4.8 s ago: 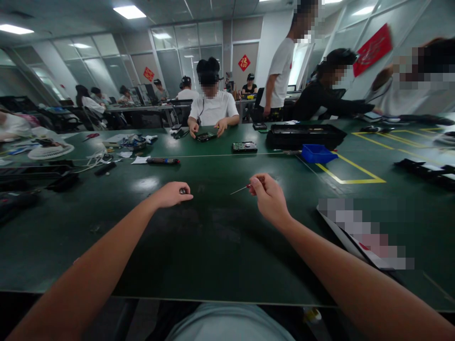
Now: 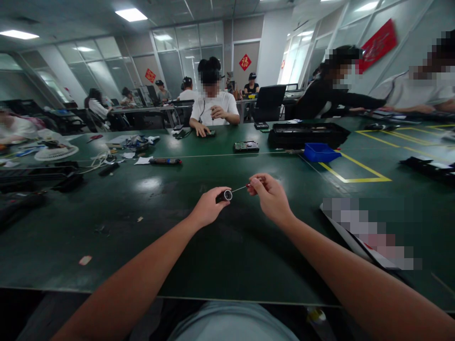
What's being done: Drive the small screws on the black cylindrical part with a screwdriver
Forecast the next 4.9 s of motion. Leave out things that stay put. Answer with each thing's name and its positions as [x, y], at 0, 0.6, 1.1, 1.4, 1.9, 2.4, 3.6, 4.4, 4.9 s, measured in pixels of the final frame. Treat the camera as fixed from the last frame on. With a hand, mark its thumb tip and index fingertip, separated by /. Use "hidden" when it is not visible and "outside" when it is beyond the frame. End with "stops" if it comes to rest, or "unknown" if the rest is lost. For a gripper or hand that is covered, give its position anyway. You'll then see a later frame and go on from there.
right hand: [253, 178]/[250, 182] [250, 179]/[249, 184] [247, 186]/[246, 187] [249, 182]/[245, 185] [249, 181]/[246, 182] [259, 173]/[256, 180] [258, 177]/[254, 181] [256, 178]/[254, 184] [255, 179]/[253, 185]

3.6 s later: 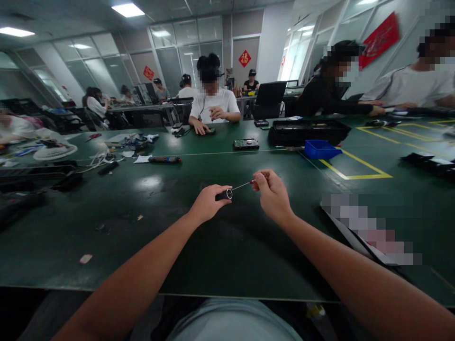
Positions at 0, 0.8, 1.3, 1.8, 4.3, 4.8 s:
black cylindrical part with silver rim: [225, 194] [223, 190] [223, 197] [225, 203] hidden hidden
left hand: [230, 201]/[233, 188] [229, 196]/[228, 184] [233, 200]/[231, 194] [234, 208]/[231, 204] unknown

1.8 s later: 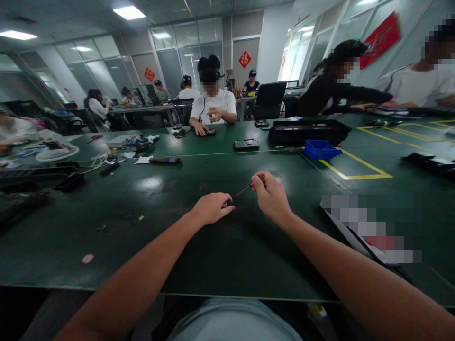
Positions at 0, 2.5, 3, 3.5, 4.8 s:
black cylindrical part with silver rim: [225, 204] hidden hidden [98, 194] [224, 195]

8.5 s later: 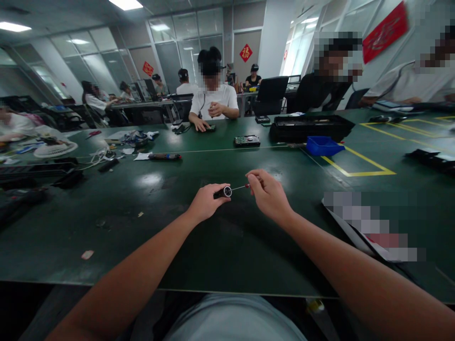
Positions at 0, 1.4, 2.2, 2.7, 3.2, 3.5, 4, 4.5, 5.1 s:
right hand: [251, 177]/[246, 179] [253, 172]/[251, 176] [251, 174]/[249, 178] [250, 176]/[246, 183] [249, 177]/[245, 180] [251, 175]/[246, 177] [250, 175]/[246, 179] [249, 175]/[249, 173] [258, 169]/[256, 175]

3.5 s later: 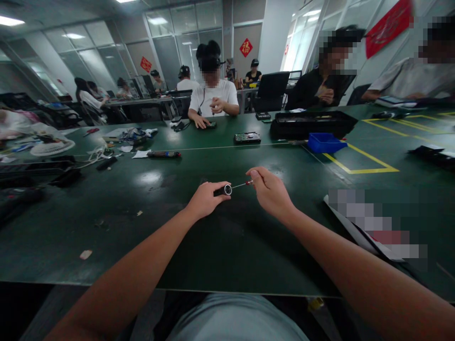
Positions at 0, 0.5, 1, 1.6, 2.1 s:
small red-handled screwdriver: [247, 183] [248, 183] [247, 179] [251, 177] [265, 165]
left hand: [229, 196]/[232, 186] [230, 196]/[233, 186] [230, 195]/[232, 185] [226, 192]/[227, 184] [243, 191]/[239, 189]
right hand: [252, 172]/[246, 175] [251, 172]/[247, 176] [250, 172]/[250, 170] [259, 166]/[257, 173] [279, 156]/[274, 161]

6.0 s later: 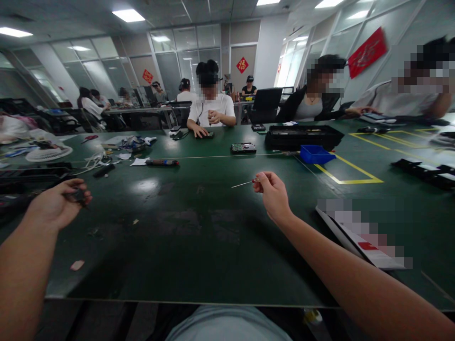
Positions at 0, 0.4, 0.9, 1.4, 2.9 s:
small red-handled screwdriver: [251, 183] [250, 183] [248, 185] [242, 188] [241, 192]
black cylindrical part with silver rim: [78, 196] [179, 192] [221, 199] stops
left hand: [82, 193]/[81, 185] [181, 192]/[188, 183] [223, 209]/[228, 194] [223, 205]/[226, 192] [223, 204]/[226, 191]
right hand: [259, 173]/[256, 177] [257, 174]/[254, 178] [253, 175]/[251, 182] [247, 180]/[245, 183] [241, 190]/[238, 192]

